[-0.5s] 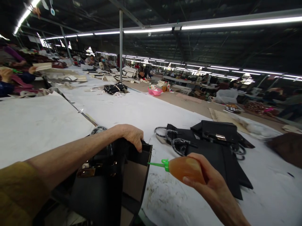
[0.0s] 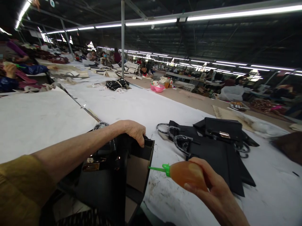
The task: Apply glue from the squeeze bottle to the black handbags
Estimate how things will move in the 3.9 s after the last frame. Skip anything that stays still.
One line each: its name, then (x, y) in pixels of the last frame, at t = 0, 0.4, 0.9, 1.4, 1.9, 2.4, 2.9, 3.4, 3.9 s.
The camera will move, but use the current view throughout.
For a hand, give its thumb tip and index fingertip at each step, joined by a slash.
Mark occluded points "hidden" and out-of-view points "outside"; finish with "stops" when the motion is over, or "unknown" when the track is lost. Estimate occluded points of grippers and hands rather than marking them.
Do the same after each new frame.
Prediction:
amber glue squeeze bottle with green nozzle: (186, 175) (184, 181) (182, 188) (181, 191) (191, 166) (186, 154) (180, 152) (179, 154) (178, 157)
black handbag with wrapped handles: (112, 176) (114, 177) (118, 174) (120, 170) (140, 138) (140, 136) (138, 140) (136, 147) (135, 152)
left hand: (144, 147)/(139, 144) (144, 147)/(139, 145) (144, 146)/(139, 143) (145, 143)/(141, 141) (155, 124)/(151, 123) (158, 130)/(154, 128) (154, 136)/(152, 133) (152, 143)/(151, 138) (150, 146)/(149, 141)
right hand: (186, 180)/(188, 163) (184, 186)/(185, 169) (181, 193)/(185, 175) (182, 196)/(184, 179) (194, 166)/(194, 160) (186, 155)/(190, 149) (179, 154)/(184, 148) (178, 155)/(183, 149) (177, 158)/(181, 152)

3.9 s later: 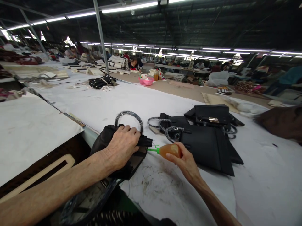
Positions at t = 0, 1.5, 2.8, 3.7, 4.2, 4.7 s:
amber glue squeeze bottle with green nozzle: (169, 151) (169, 160) (168, 163) (167, 159) (167, 172) (167, 183)
black handbag with wrapped handles: (120, 156) (117, 161) (117, 163) stops
left hand: (137, 146)/(135, 140) (134, 159)/(135, 149) stops
right hand: (168, 153)/(171, 146) (169, 157)/(170, 157) (168, 162)/(170, 161) (167, 159)/(170, 155) (167, 172)/(169, 168) (167, 182)/(167, 176)

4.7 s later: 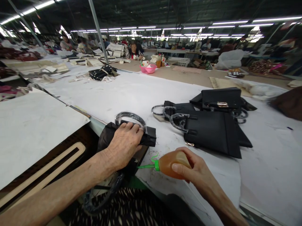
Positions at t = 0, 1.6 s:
right hand: (173, 164)/(173, 159) (175, 168)/(179, 161)

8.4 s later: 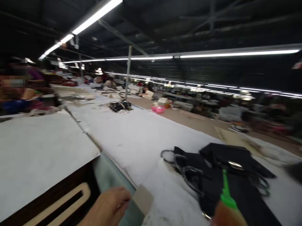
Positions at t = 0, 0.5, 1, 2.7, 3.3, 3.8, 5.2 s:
amber glue squeeze bottle with green nozzle: hidden hidden outside (236, 181) (231, 179) (222, 178) hidden
black handbag with wrapped handles: (231, 198) (251, 197) (263, 206) (198, 217) hidden hidden (162, 175)
left hand: (132, 201)/(133, 211) (199, 180)/(199, 175) (209, 180)/(205, 182) outside unknown

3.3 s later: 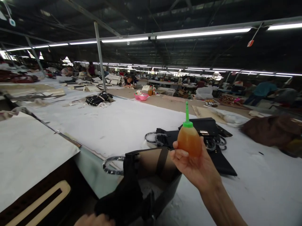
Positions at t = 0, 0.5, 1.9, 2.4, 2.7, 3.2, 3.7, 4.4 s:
amber glue squeeze bottle with green nozzle: (189, 141) (183, 142) hidden hidden hidden (178, 163) (171, 160) (158, 167)
black handbag with wrapped handles: hidden hidden (133, 153) (138, 169) (110, 211) outside (86, 211) outside
right hand: (198, 138)/(183, 138) (191, 137)/(176, 136) unknown

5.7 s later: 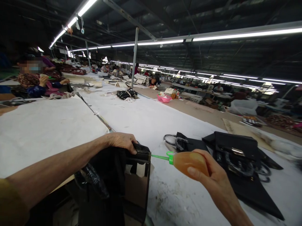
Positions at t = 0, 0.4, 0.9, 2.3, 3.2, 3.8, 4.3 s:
amber glue squeeze bottle with green nozzle: (190, 164) (189, 166) (196, 159) (185, 164) (183, 177) (181, 187) (184, 191)
black handbag with wrapped handles: (113, 186) (120, 185) (133, 170) (136, 169) (137, 167) (138, 168) (137, 165)
left hand: (135, 155)/(137, 157) (139, 154)/(141, 156) (149, 144)/(150, 146) (149, 146)/(149, 146) stops
right hand: (189, 165)/(192, 155) (189, 166)/(191, 156) (198, 158)/(197, 154) (184, 164)/(188, 157) (182, 178)/(185, 170) (179, 190)/(182, 178) (185, 191)/(184, 184)

